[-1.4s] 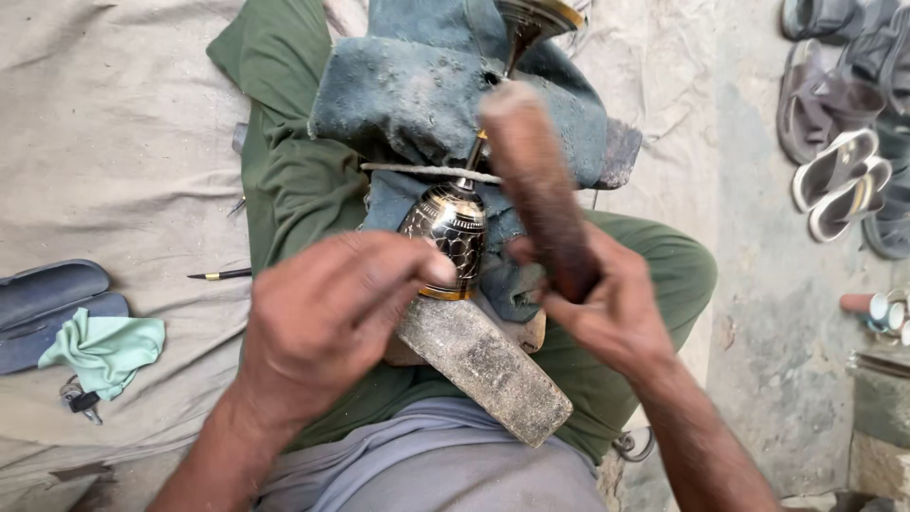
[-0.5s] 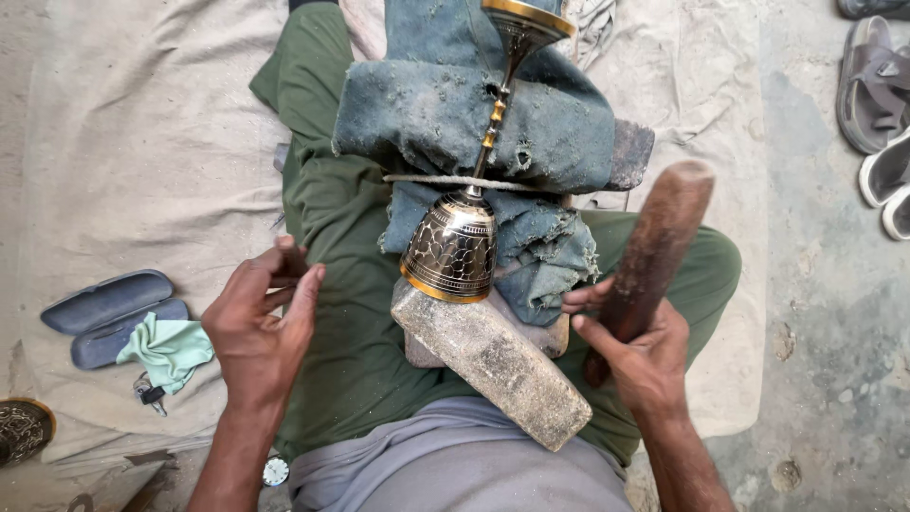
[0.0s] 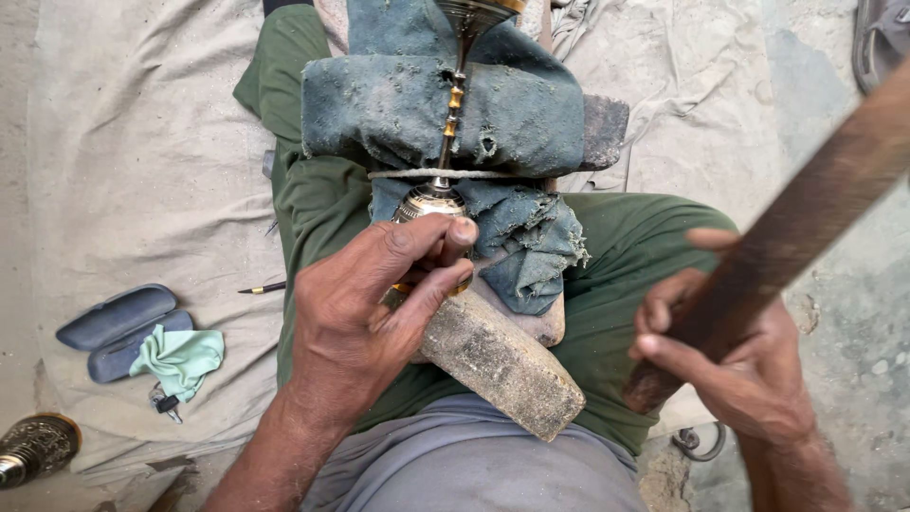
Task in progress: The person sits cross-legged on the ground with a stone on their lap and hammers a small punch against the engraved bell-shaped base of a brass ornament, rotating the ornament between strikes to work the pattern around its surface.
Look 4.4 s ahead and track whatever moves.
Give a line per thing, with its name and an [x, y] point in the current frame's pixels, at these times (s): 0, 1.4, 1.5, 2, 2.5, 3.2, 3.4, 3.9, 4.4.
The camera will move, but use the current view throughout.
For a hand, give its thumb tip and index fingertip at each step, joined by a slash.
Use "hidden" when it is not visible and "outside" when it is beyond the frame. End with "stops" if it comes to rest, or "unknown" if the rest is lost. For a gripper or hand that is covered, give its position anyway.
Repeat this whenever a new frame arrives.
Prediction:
wooden mallet stick: [782, 228] [688, 164] [599, 238] [592, 228] [593, 225] [716, 223] [747, 185] [698, 190] [639, 238]
small brown engraving punch: [455, 242] [448, 234] [446, 233] [443, 233] [448, 229] [417, 215] [450, 223] [485, 227] [488, 227]
left hand: [467, 271]/[457, 223] [454, 254]/[439, 201] [455, 252]/[436, 200] [454, 249]/[433, 201] [455, 252]/[438, 203] [441, 245]/[414, 183] [459, 263]/[451, 204] [470, 268]/[478, 205] [472, 268]/[484, 201]
right hand: [647, 351]/[685, 252] [709, 301]/[710, 207] [699, 306]/[676, 195] [694, 296]/[669, 201] [665, 289]/[669, 188] [693, 290]/[700, 193] [661, 316]/[675, 215] [680, 322]/[709, 283] [672, 323]/[709, 285]

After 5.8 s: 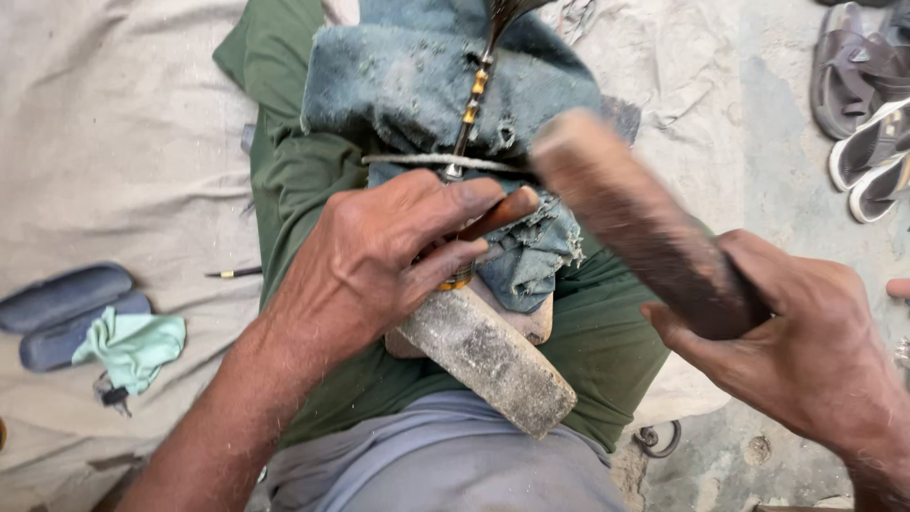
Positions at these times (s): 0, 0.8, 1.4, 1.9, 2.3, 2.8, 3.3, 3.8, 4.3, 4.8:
wooden mallet stick: [647, 228] [671, 166] [684, 163] [616, 237] [627, 223] [615, 226] [610, 226] [662, 215] [734, 155] [655, 203]
small brown engraving punch: [498, 215] [463, 205] [468, 205] [462, 220] [462, 209] [460, 222] [465, 222] [452, 234] [477, 184] [492, 195]
left hand: [479, 254]/[495, 188] [462, 253]/[462, 180] [467, 244]/[468, 171] [466, 250]/[471, 190] [470, 248]/[457, 186] [464, 245]/[452, 193] [468, 247]/[467, 189] [463, 255]/[466, 203] [478, 237]/[489, 160] [477, 238]/[488, 170]
right hand: [662, 323]/[702, 298] [676, 301]/[731, 280] [685, 293]/[740, 267] [676, 314]/[722, 287] [671, 304]/[715, 272] [676, 300]/[729, 276] [674, 307]/[721, 277] [652, 302]/[694, 285] [649, 293]/[666, 217] [697, 280]/[714, 200]

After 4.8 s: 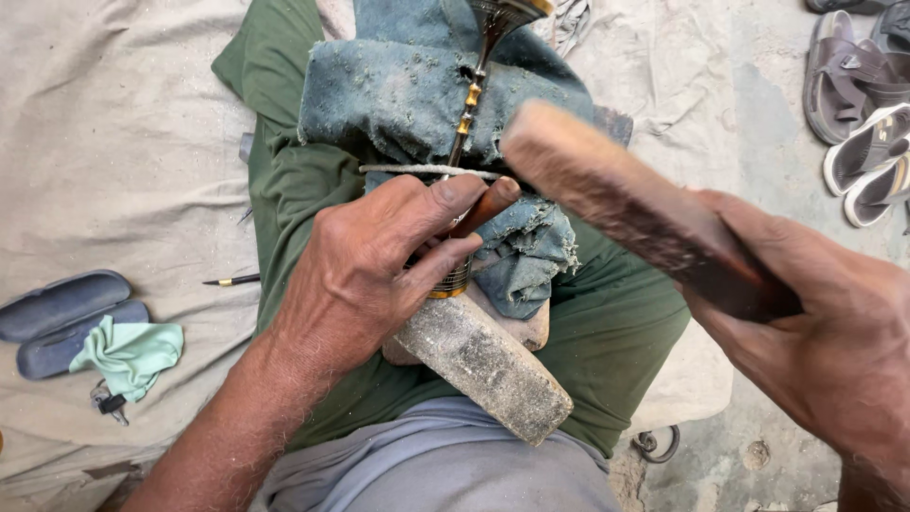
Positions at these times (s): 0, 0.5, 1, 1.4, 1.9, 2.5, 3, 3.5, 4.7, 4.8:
wooden mallet stick: [647, 213] [657, 202] [729, 165] [658, 200] [815, 151] [619, 191] [727, 126] [647, 195] [681, 152] [699, 138]
small brown engraving punch: [486, 208] [487, 204] [489, 203] [489, 203] [472, 195] [481, 201] [487, 200] [484, 200] [471, 176] [476, 186]
left hand: [473, 250]/[483, 183] [475, 245]/[482, 181] [472, 245]/[482, 178] [470, 245]/[482, 179] [463, 243]/[481, 168] [466, 245]/[473, 176] [467, 246]/[480, 180] [471, 239]/[479, 172] [465, 232]/[477, 148] [465, 236]/[477, 158]
right hand: [689, 288]/[703, 211] [689, 296]/[715, 205] [703, 286]/[740, 212] [694, 280]/[726, 204] [694, 292]/[715, 238] [723, 270]/[718, 218] [697, 234]/[724, 202] [729, 260]/[721, 207] [729, 253]/[752, 182] [731, 252]/[751, 181]

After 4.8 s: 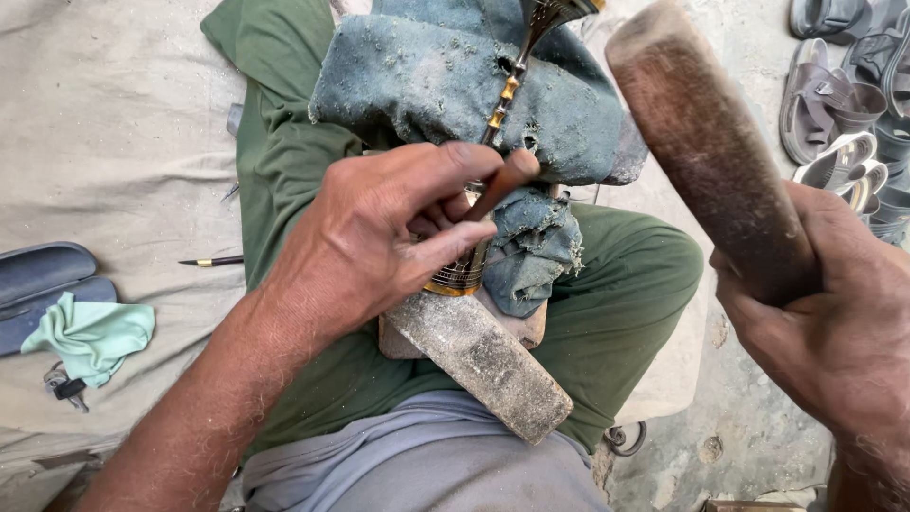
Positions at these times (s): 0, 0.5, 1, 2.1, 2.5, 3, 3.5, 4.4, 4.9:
wooden mallet stick: [711, 154] [773, 150] [844, 136] [667, 155] [716, 112] [647, 145] [719, 127] [674, 222] [747, 205]
small brown engraving punch: [499, 186] [508, 198] [502, 192] [496, 173] [498, 177] [503, 181] [506, 177] [521, 171] [527, 178]
left hand: [482, 236]/[504, 158] [483, 246]/[502, 173] [481, 241]/[499, 172] [488, 227]/[507, 135] [487, 234]/[501, 150] [487, 235]/[499, 156] [483, 233]/[499, 155] [509, 223]/[545, 127] [507, 223]/[545, 151]
right hand: [733, 267]/[758, 200] [835, 195]/[797, 204] [759, 248]/[778, 192] [731, 248]/[743, 199] [724, 222]/[749, 189] [721, 228]/[735, 176] [701, 241]/[734, 202] [617, 275]/[643, 227] [640, 282]/[681, 208]

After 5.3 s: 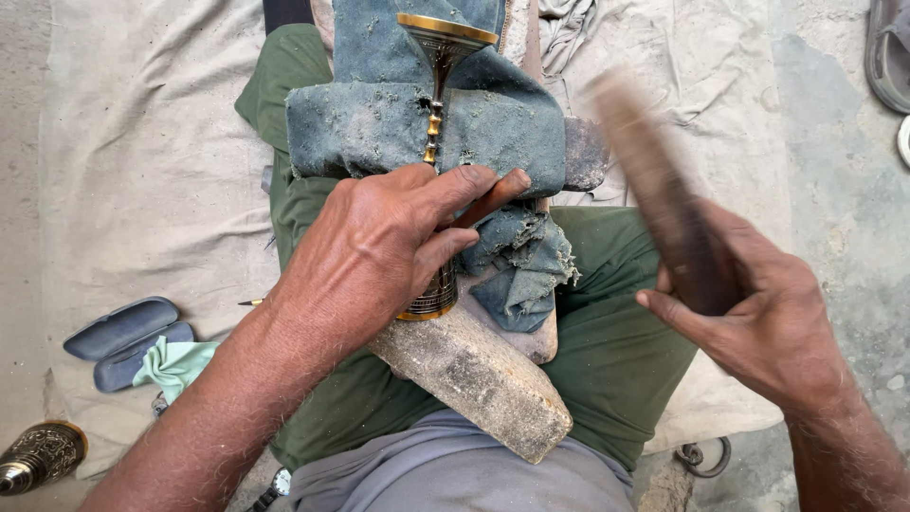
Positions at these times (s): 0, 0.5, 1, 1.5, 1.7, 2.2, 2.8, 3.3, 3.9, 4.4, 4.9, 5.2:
wooden mallet stick: [663, 196] [651, 224] [715, 173] [681, 187] [682, 182] [728, 162] [686, 185] [724, 136] [738, 132] [674, 162] [733, 126] [672, 152]
small brown engraving punch: [492, 199] [494, 201] [494, 199] [491, 198] [491, 199] [488, 194] [484, 191] [484, 191] [481, 189] stops
left hand: [474, 242]/[505, 171] [475, 245]/[504, 180] [473, 246]/[498, 176] [474, 249]/[507, 174] [477, 247]/[500, 176] [471, 243]/[492, 165] [471, 238]/[482, 164] [469, 245]/[486, 169] [467, 242]/[476, 165] [467, 243]/[477, 168] [466, 239]/[471, 163] [465, 239]/[475, 161]
right hand: [652, 310]/[658, 211] [665, 317]/[675, 221] [668, 294]/[697, 244] [668, 299]/[696, 206] [674, 297]/[703, 200] [695, 294]/[723, 228] [701, 291]/[709, 192] [687, 247]/[720, 180] [706, 269]/[732, 219] [693, 268]/[715, 173] [711, 264]/[737, 189] [699, 273]/[718, 163]

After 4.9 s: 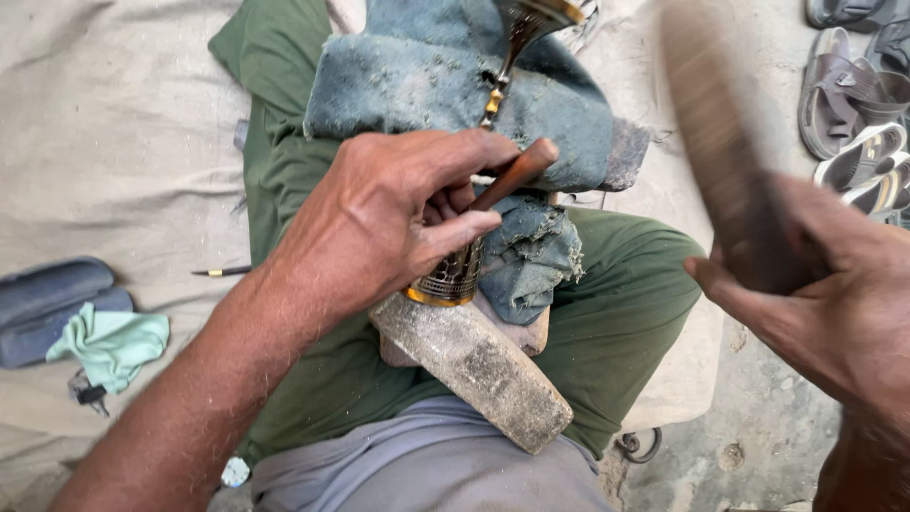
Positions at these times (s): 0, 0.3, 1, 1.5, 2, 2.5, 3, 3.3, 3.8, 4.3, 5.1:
wooden mallet stick: [732, 149] [680, 166] [686, 168] [714, 139] [784, 146] [805, 138] [706, 151] [782, 142] [742, 150] [704, 170] [688, 198]
right hand: [697, 273]/[727, 207] [689, 281]/[721, 182] [685, 276]/[693, 195] [692, 267]/[706, 170] [692, 269]/[712, 177] [695, 264]/[708, 189] [705, 259]/[719, 192] [708, 263]/[733, 199] [719, 264]/[743, 206] [728, 271]/[751, 190] [719, 274]/[750, 215]

